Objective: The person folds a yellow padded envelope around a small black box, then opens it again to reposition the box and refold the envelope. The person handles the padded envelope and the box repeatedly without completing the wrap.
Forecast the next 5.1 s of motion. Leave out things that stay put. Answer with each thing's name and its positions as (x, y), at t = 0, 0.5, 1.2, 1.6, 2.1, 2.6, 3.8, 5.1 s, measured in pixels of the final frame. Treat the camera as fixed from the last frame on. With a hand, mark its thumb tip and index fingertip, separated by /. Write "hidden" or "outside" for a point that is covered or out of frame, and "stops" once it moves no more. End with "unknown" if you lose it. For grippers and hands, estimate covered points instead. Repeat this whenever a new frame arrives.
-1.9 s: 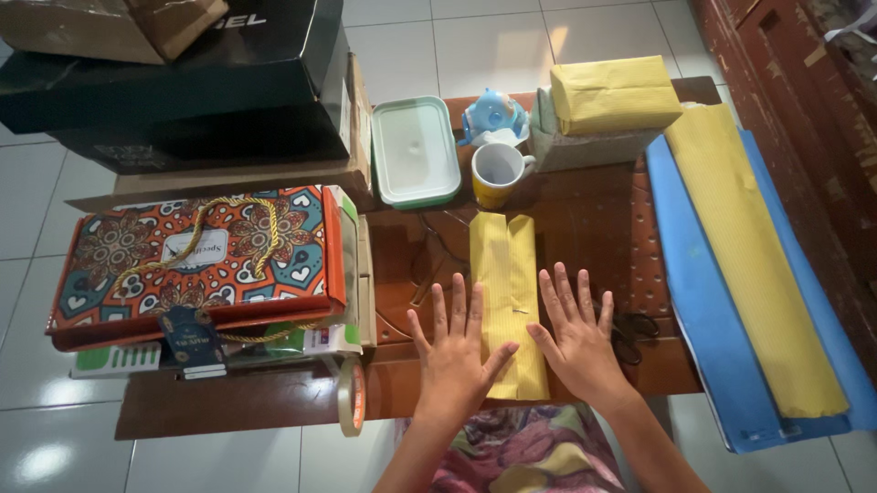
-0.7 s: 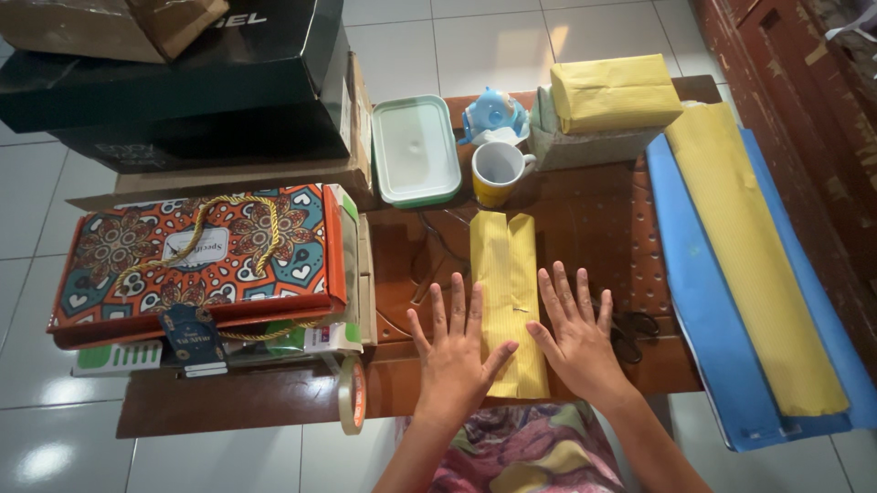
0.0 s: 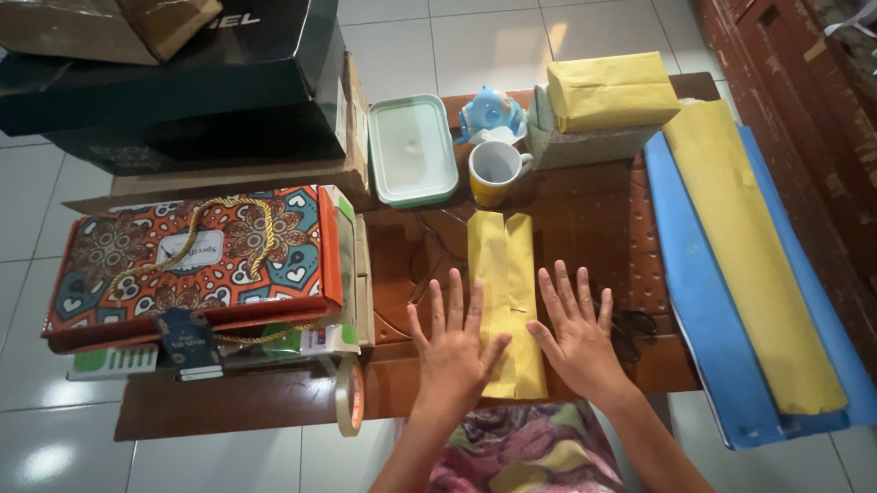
yellow paper envelope wrap: (504, 304) (503, 302) (498, 301) (497, 302) (491, 302) (536, 371) (494, 325) (524, 357)
small black LED box: hidden hidden hidden hidden (498, 309) (525, 363) hidden hidden
left hand: (508, 334)/(476, 279) (492, 328)/(502, 298) (483, 303)/(469, 280) (488, 322)/(462, 277) (507, 363)/(460, 294) (495, 368)/(457, 327) (469, 322)/(476, 294) (516, 391)/(476, 323)
right hand: (530, 324)/(545, 271) (523, 332)/(511, 301) (524, 316)/(528, 278) (528, 324)/(530, 274) (539, 355)/(544, 300) (593, 328)/(549, 310) (561, 325)/(527, 281) (549, 340)/(558, 262)

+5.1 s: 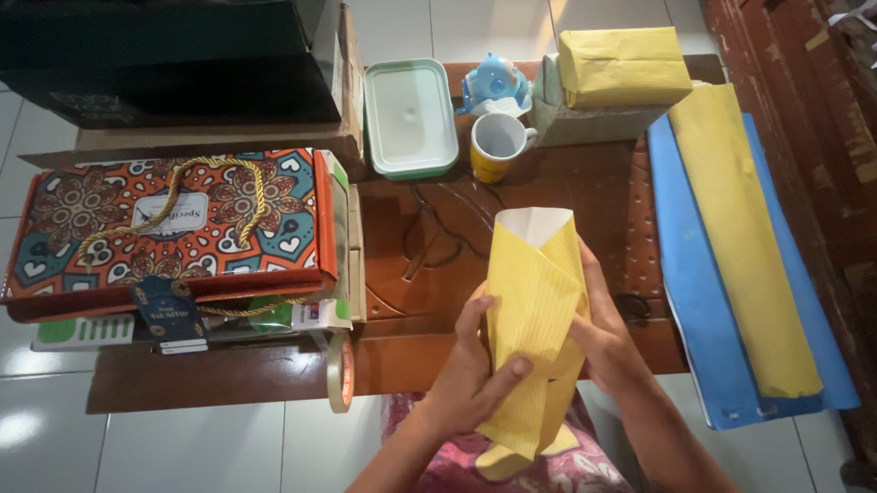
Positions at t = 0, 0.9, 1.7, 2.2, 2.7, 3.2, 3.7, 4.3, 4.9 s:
yellow paper envelope wrap: (534, 329) (523, 341) (503, 329) (515, 331) (522, 331) (525, 339) (515, 332) (517, 340) (526, 341)
small black LED box: hidden hidden hidden (532, 293) (524, 294) (516, 295) (508, 297) hidden hidden
left hand: (523, 362)/(486, 293) (500, 345)/(499, 294) (482, 336)/(454, 275) (498, 363)/(446, 293) (511, 371)/(481, 310) (505, 373)/(485, 310) (488, 367)/(451, 296) (490, 365)/(448, 295) (512, 373)/(475, 297)
right hand: (559, 312)/(569, 235) (565, 278)/(574, 214) (572, 279)/(576, 241) (566, 330)/(561, 267) (560, 335)/(535, 291) (549, 395)/(528, 314) (619, 347)/(570, 283) (556, 372)/(525, 323) (563, 344)/(528, 306)

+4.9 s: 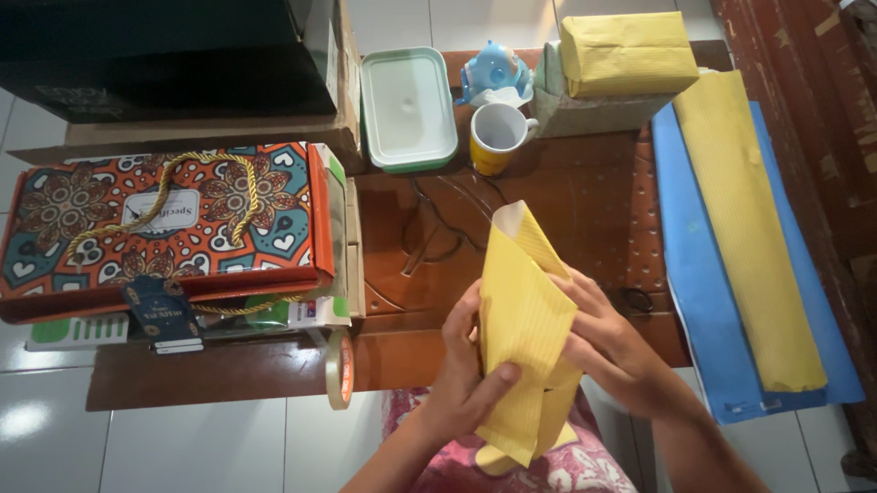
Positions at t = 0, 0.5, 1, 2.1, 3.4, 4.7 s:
yellow paper envelope wrap: (528, 336) (528, 338) (524, 342) (534, 335) (516, 316) (506, 319)
left hand: (513, 368)/(475, 292) (505, 354)/(474, 285) (501, 362)/(488, 294) (518, 362)/(517, 318) (521, 341)/(519, 296) (487, 337)/(494, 305)
right hand: (564, 339)/(529, 300) (560, 343)/(551, 298) (550, 372)/(526, 333) (558, 366)/(570, 307) (561, 315)/(556, 307) (553, 319)/(530, 305)

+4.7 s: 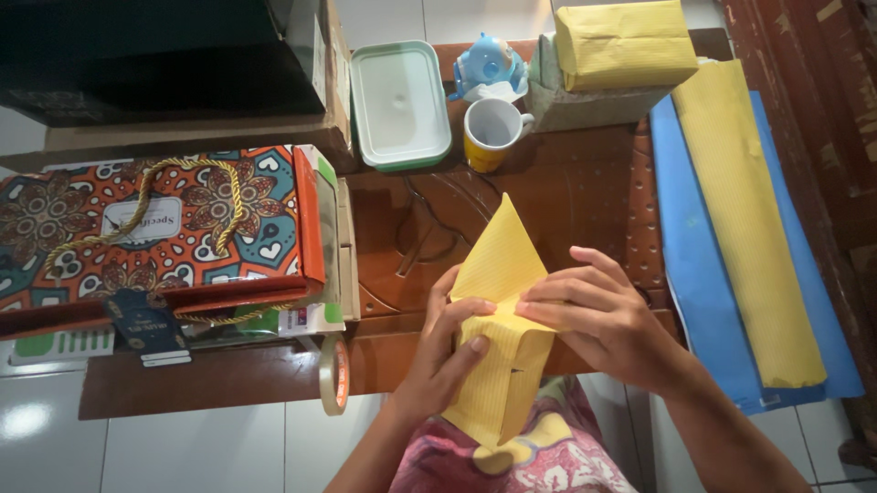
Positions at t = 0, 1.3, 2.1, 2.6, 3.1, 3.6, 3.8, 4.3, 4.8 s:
yellow paper envelope wrap: (502, 322) (506, 327) (507, 326) (507, 335) (526, 344) (528, 353) (533, 354) (530, 356) (515, 309)
left hand: (482, 341)/(489, 308) (494, 329)/(493, 296) (499, 336)/(505, 307) (494, 337)/(502, 309) (507, 368)/(514, 344) (510, 371)/(514, 331) (515, 377)/(524, 332) (515, 378)/(524, 314) (507, 338)/(472, 262)
right hand: (549, 322)/(525, 308) (521, 313)/(509, 296) (521, 325)/(519, 307) (531, 325)/(535, 323) (540, 333)/(552, 225) (540, 336)/(517, 295) (545, 316)/(515, 296) (534, 302)/(519, 291) (546, 281)/(519, 249)

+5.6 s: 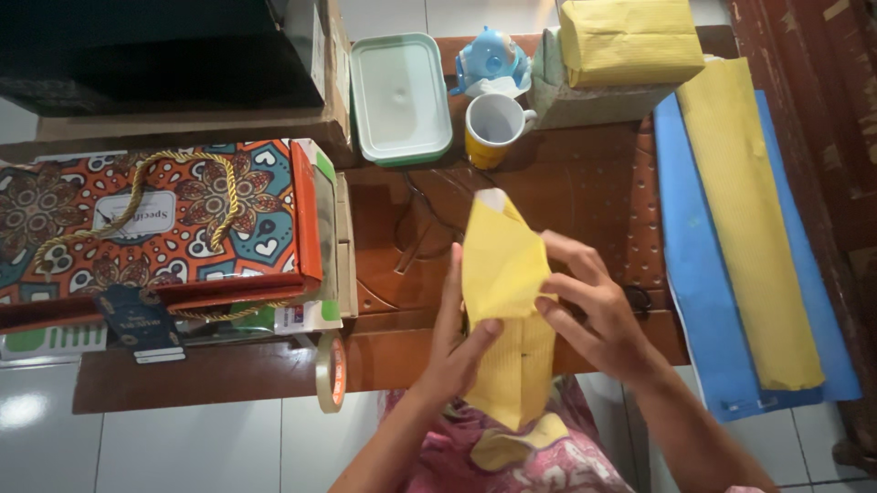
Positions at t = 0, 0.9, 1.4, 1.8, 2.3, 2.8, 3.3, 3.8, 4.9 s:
yellow paper envelope wrap: (507, 312) (496, 330) (496, 279) (498, 280) (500, 276) (505, 284) (497, 287) (486, 257) (516, 298)
left hand: (495, 318)/(456, 248) (478, 295)/(478, 252) (473, 252)/(464, 226) (483, 260)/(463, 215) (471, 272)/(445, 245) (486, 288)/(469, 246) (473, 283)/(456, 250) (438, 260)/(459, 237) (511, 331)/(453, 255)
right hand: (540, 306)/(541, 295) (575, 250)/(575, 241) (518, 254)/(510, 227) (507, 251)/(501, 214) (529, 263)/(526, 236) (527, 281)/(518, 252) (539, 269)/(517, 246) (512, 345)/(515, 271) (549, 309)/(580, 224)

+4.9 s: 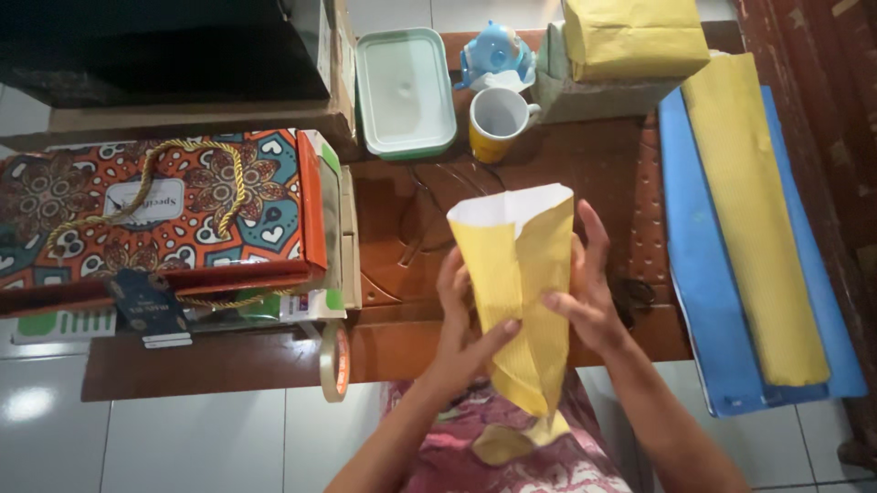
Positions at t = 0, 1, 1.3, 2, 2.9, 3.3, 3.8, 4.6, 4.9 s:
yellow paper envelope wrap: (519, 290) (525, 304) (523, 311) (534, 317) (536, 324) (538, 325) (535, 331) (539, 339) (541, 370)
left hand: (514, 322)/(457, 247) (520, 344)/(474, 281) (505, 318)/(474, 269) (520, 337)/(471, 273) (526, 326)/(515, 281) (525, 328)/(511, 288) (520, 331)/(501, 294) (517, 350)/(514, 314) (534, 370)/(537, 338)
right hand: (552, 302)/(584, 217) (561, 298)/(563, 249) (553, 290)/(559, 247) (539, 305)/(551, 227) (533, 288)/(530, 237) (541, 289)/(537, 255) (543, 285)/(538, 269) (548, 305)/(551, 224) (560, 322)/(500, 262)

